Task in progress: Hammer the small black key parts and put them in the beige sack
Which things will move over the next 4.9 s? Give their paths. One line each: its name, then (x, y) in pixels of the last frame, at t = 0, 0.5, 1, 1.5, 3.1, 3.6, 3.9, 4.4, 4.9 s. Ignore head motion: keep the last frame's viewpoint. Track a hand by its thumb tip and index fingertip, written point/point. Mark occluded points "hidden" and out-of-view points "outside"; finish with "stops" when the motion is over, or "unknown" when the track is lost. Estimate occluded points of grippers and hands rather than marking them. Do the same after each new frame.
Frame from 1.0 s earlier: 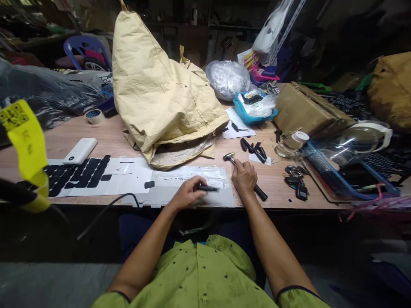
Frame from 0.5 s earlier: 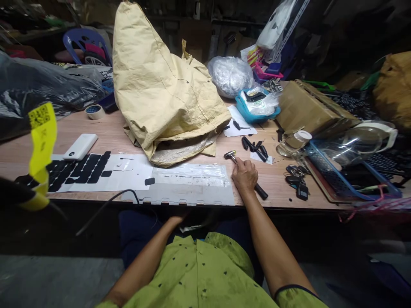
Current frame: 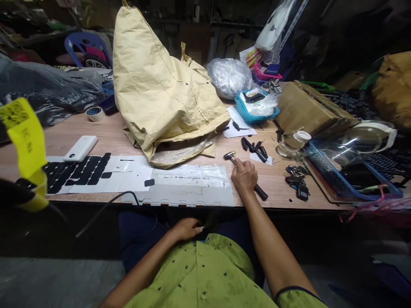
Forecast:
left hand: (202, 231)/(203, 228) (175, 148)/(173, 146) (172, 143)/(165, 141) unknown
right hand: (237, 166)/(234, 159) (235, 167)/(233, 160) (235, 168)/(232, 160) (235, 168)/(232, 160) (273, 138)/(276, 136) unknown

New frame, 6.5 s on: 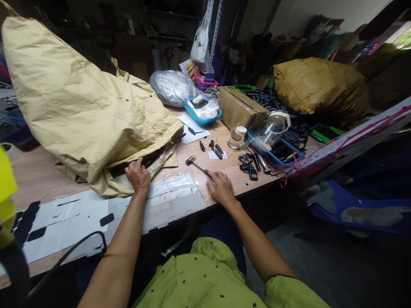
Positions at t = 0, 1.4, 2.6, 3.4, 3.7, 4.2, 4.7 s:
small hammer with black handle: (209, 175) (194, 202) (201, 182) (212, 180) stops
small black key part: hidden (178, 184) (177, 185) (177, 185) (187, 215) hidden hidden
small black key part: hidden (138, 174) (138, 174) (138, 174) (138, 174) (138, 174) (153, 179)
left hand: (142, 167)/(143, 157) (177, 188)/(177, 183) (177, 188)/(178, 185) (176, 187)/(177, 185) (184, 212)/(188, 213) (175, 235)/(176, 230) (145, 171)/(145, 172)
right hand: (210, 180)/(207, 172) (194, 199)/(191, 189) (203, 181)/(198, 172) (207, 173)/(205, 168) stops

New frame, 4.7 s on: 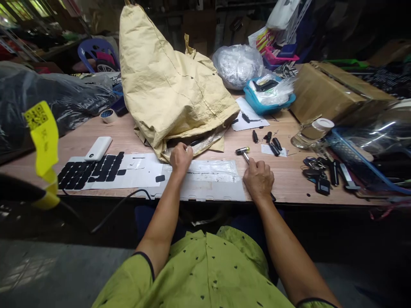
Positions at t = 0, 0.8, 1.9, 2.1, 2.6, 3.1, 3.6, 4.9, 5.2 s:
small hammer with black handle: (258, 175) (255, 174) (236, 184) (234, 186) (253, 172) (256, 177) (255, 176) (252, 172) (231, 183)
small black key part: (194, 157) (211, 170) (217, 169) (215, 169) (216, 169) (225, 227) hidden hidden hidden
left hand: (189, 148)/(189, 149) (209, 172)/(210, 169) (216, 171)/(217, 168) (216, 171)/(216, 168) (215, 171)/(215, 169) (221, 228)/(222, 224) (218, 232)/(220, 230) (212, 170)/(214, 166) (214, 171)/(216, 167)
right hand: (248, 167)/(248, 160) (247, 167)/(247, 160) (233, 183)/(227, 174) (234, 184)/(227, 175) (249, 168)/(245, 161) (246, 169)/(245, 161) (246, 169)/(244, 161) (248, 168)/(245, 159) (229, 181)/(222, 171)

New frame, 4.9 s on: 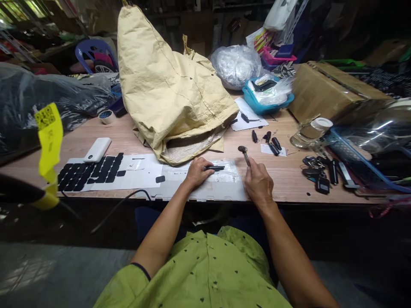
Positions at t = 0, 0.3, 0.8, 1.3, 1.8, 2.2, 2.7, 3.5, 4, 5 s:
small hammer with black handle: (252, 172) (231, 183) (232, 183) (252, 173) (255, 176) (256, 174) (256, 174) (253, 175) (253, 176) (232, 181)
small black key part: (215, 168) (214, 168) (215, 167) (215, 168) (219, 175) hidden hidden hidden hidden hidden
small black key part: hidden hidden hidden hidden hidden hidden hidden hidden (205, 150) (213, 169)
left hand: (212, 170)/(214, 166) (214, 170)/(216, 167) (213, 170)/(216, 167) (213, 169)/(214, 168) (215, 174)/(214, 182) (208, 213)/(209, 214) (206, 219)/(209, 214) (207, 131)/(200, 127) (205, 154)/(206, 152) (213, 171)/(214, 168)
right hand: (248, 167)/(245, 158) (229, 181)/(222, 170) (230, 182)/(223, 171) (248, 166)/(243, 160) (246, 167)/(244, 159) (247, 166)/(244, 159) (246, 166)/(244, 159) (243, 168)/(242, 160) (244, 167)/(242, 159) (231, 178)/(224, 167)

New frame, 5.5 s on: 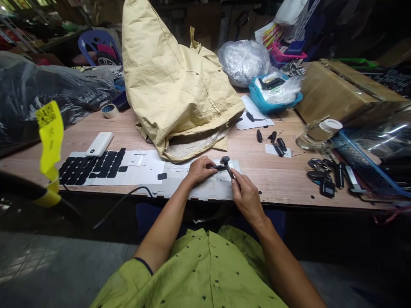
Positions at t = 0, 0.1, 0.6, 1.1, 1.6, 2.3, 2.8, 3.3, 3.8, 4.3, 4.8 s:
small hammer with black handle: (235, 181) (234, 184) (255, 169) (259, 172) (258, 172) (258, 171) (258, 173) (256, 171) (245, 172) (230, 180) (240, 175)
small black key part: (218, 168) (216, 168) (217, 168) (232, 223) hidden hidden hidden hidden hidden hidden hidden
left hand: (216, 170)/(216, 167) (215, 170)/(216, 168) (215, 169)/(215, 167) (224, 219)/(226, 217) unknown
right hand: (232, 180)/(225, 169) (233, 181)/(225, 171) (251, 163)/(247, 157) (250, 163)/(248, 156) (249, 163)/(247, 156) (248, 163)/(247, 156) (248, 164)/(246, 157) (246, 163)/(245, 156) (242, 168)/(236, 157) (228, 179)/(220, 168) (239, 172)/(233, 162)

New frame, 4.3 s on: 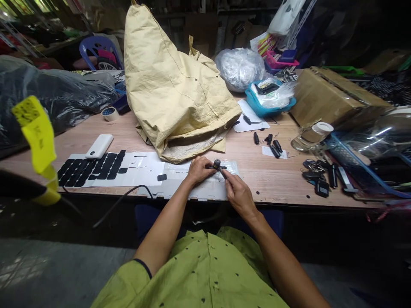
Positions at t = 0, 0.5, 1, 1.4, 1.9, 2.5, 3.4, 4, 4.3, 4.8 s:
small hammer with black handle: (229, 181) (239, 176) (258, 174) stops
small black key part: (217, 167) (217, 168) (216, 164) (214, 164) (220, 221) hidden hidden hidden hidden hidden
left hand: (215, 169)/(214, 167) (215, 170)/(214, 167) (212, 163)/(210, 171) (209, 158)/(204, 170) (214, 206)/(211, 223) (208, 205)/(204, 218) (205, 127)/(205, 122) (200, 133)/(203, 129) (213, 168)/(219, 164) (211, 172)/(212, 167)
right hand: (227, 180)/(219, 169) (237, 173)/(232, 164) (248, 165)/(246, 158) stops

